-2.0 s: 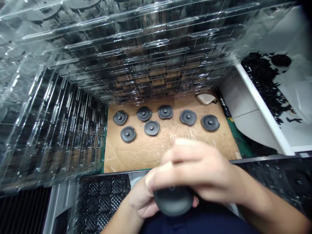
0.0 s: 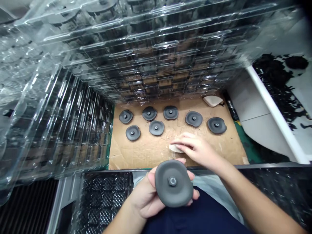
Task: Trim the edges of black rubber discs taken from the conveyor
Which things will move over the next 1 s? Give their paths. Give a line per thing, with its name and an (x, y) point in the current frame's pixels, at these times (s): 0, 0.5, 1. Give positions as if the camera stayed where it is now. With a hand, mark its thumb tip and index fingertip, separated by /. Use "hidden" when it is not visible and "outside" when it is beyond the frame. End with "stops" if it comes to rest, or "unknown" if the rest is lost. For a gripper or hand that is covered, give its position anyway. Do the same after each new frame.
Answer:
black rubber disc: (174, 183) (163, 167) (173, 177)
left hand: (157, 174)/(183, 163) (154, 171)/(159, 145) (182, 195)/(147, 152)
right hand: (178, 143)/(171, 142) (186, 152)/(176, 152) (188, 174)/(182, 166)

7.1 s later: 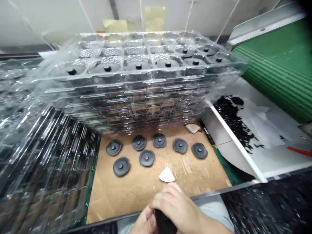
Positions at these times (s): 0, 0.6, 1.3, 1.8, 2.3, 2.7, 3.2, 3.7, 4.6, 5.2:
cream wedge-shaped sponge: (167, 175) (160, 185) (158, 215) (187, 189) (173, 181) (171, 166) (168, 179) (153, 186) (170, 191) (183, 194)
black rubber disc: (165, 222) (139, 189) (154, 196) (174, 196) (170, 194) (167, 193) (155, 186) (161, 197) (176, 230) (170, 204)
right hand: outside/(149, 209) (162, 186)/(158, 185) (159, 205)/(145, 204) (192, 197)/(179, 194) (181, 185)/(171, 187) (174, 177)/(170, 166) (169, 177)/(164, 174) (161, 197)/(148, 190) (181, 226)/(163, 233) (189, 191)/(178, 181)

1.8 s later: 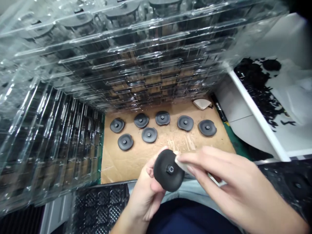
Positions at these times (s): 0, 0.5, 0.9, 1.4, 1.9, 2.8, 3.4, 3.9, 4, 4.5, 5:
cream wedge-shaped sponge: (182, 164) (167, 155) (173, 143) (168, 154) (142, 159) (161, 164) (176, 168) (165, 185) (180, 172) (156, 170) (181, 153)
black rubber disc: (169, 170) (166, 168) (163, 166) (152, 159) (156, 170) (167, 199) (164, 176) (150, 169) (148, 170) (154, 173) (155, 166)
right hand: (188, 171)/(173, 168) (176, 160)/(165, 161) (175, 153)/(172, 143) (169, 153)/(164, 150) (153, 170)/(140, 163) (167, 199)/(151, 202) (185, 166)/(172, 155) (172, 177)/(161, 172) (180, 168)/(170, 164) (170, 173)/(152, 167) (182, 152)/(175, 147)

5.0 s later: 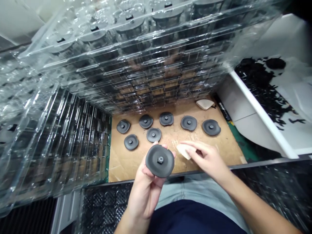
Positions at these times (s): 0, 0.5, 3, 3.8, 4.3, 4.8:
cream wedge-shaped sponge: (185, 151) (150, 155) (149, 184) (171, 138) (177, 149) (163, 165)
black rubber disc: (160, 161) hidden (149, 165) (154, 174) (160, 175) (165, 176)
left hand: (148, 164)/(156, 145) (161, 168)/(160, 147) (151, 165)/(149, 148) (139, 179)/(150, 152) unknown
right hand: (186, 149)/(179, 145) (165, 169)/(150, 159) (154, 180)/(138, 177) (176, 145)/(166, 140) (180, 157)/(166, 154) (176, 176)/(159, 172)

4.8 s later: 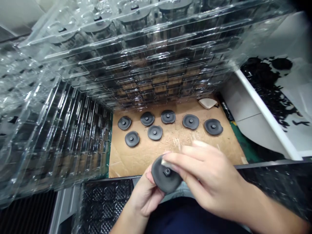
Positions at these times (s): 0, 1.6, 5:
cream wedge-shaped sponge: (166, 162) hidden (170, 146)
black rubber disc: (167, 173) (172, 190) outside
left hand: (153, 170)/(163, 151) (166, 170)/(185, 180) unknown
right hand: (178, 174)/(162, 169) (165, 175)/(154, 177) outside

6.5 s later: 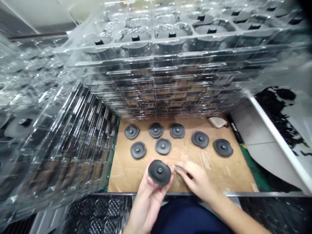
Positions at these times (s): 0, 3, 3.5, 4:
cream wedge-shaped sponge: (178, 167) hidden (182, 200) (194, 188)
black rubber disc: (159, 172) (178, 185) (177, 188) (195, 206)
left hand: (149, 174)/(155, 160) (172, 199)/(173, 166) (183, 200)/(174, 165) (195, 209)/(192, 176)
right hand: (180, 169)/(175, 166) (187, 176)/(180, 173) (183, 200)/(168, 198) (220, 196)/(195, 198)

